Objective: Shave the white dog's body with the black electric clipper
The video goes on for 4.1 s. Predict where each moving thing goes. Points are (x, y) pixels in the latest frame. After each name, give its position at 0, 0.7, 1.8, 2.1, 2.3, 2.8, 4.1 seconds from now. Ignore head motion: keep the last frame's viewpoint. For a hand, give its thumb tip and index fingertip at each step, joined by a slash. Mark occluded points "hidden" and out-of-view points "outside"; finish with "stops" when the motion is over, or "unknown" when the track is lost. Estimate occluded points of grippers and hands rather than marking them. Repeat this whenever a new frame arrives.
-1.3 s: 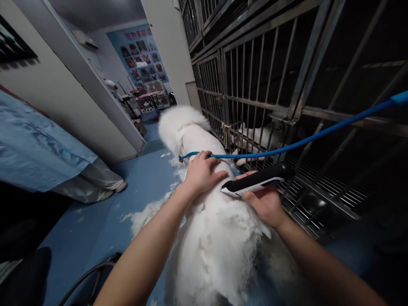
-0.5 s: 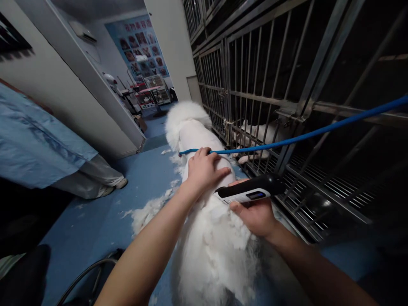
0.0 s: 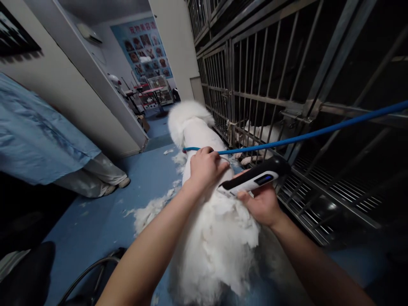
black and white electric clipper: (253, 178) (236, 175) (243, 166) (238, 164) (244, 162) (243, 162) (238, 168)
right hand: (231, 195)/(232, 183) (223, 188)/(221, 173) (231, 176)/(234, 168) (225, 177)/(229, 165) (229, 171)/(233, 163) (233, 171)/(234, 164) (231, 178)/(228, 169)

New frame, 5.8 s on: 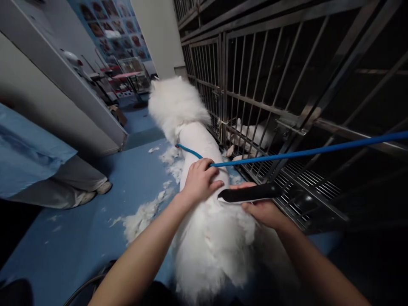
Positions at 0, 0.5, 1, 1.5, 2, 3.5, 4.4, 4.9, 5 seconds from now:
black and white electric clipper: (249, 194) (233, 190) (236, 184) (225, 184) (232, 183) (228, 187) (224, 173) (218, 184) (221, 181)
left hand: (224, 182)/(219, 174) (214, 182)/(212, 164) (216, 179)/(212, 163) (219, 178)/(214, 163) (217, 177)/(213, 164) (215, 177)/(211, 165) (214, 176)/(211, 167) stops
right hand: (239, 206)/(235, 191) (221, 193)/(226, 185) (222, 187)/(230, 183) (218, 193)/(224, 187) (222, 188)/(228, 184) (216, 193)/(222, 187) (213, 185)/(215, 176) (210, 198)/(211, 185) (210, 193)/(212, 183)

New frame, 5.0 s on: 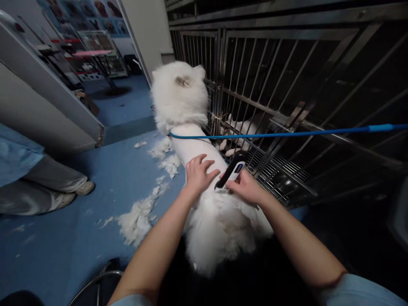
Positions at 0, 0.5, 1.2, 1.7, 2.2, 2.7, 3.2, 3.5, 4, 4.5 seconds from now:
black and white electric clipper: (231, 173) (237, 179) (247, 196) (242, 210) (243, 219) (257, 235) (252, 214) (243, 212) (242, 203) (249, 203)
left hand: (217, 170)/(214, 162) (218, 171)/(213, 163) (207, 224)/(195, 217) (216, 229)/(207, 221) (212, 223)/(209, 219) (215, 222)/(212, 218) unknown
right hand: (223, 183)/(223, 174) (224, 191)/(224, 183) (240, 206)/(239, 193) (230, 222)/(231, 209) (229, 231)/(231, 217) (235, 239)/(242, 224) (235, 225)/(238, 212) (231, 220)/(233, 208) (228, 216)/(229, 206) (231, 216)/(231, 210)

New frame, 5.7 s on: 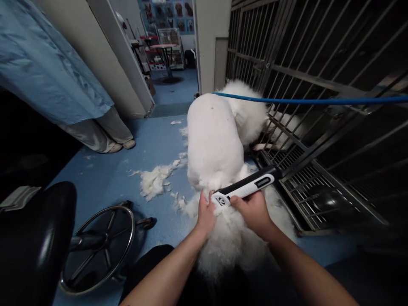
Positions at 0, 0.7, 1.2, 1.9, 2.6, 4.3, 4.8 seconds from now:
black and white electric clipper: (246, 187) (263, 176) (259, 182) (259, 187) (270, 177) (249, 181) (272, 172)
left hand: (216, 190)/(212, 187) (227, 193)/(216, 184) (229, 202)/(217, 186) stops
right hand: (230, 193)/(234, 186) (240, 179)/(242, 175) (234, 189)/(237, 180) (232, 190)/(236, 184) (241, 181)/(251, 174) (237, 191)/(238, 181) (249, 188)/(251, 172)

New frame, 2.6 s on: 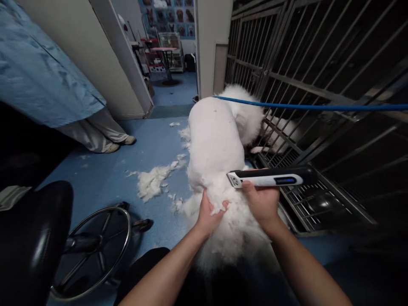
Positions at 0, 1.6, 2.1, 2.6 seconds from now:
black and white electric clipper: (268, 178) (249, 181) (270, 173) (259, 189)
right hand: (241, 182)/(250, 174) (237, 191)/(237, 182) (248, 188)/(250, 173) (244, 195)/(247, 182)

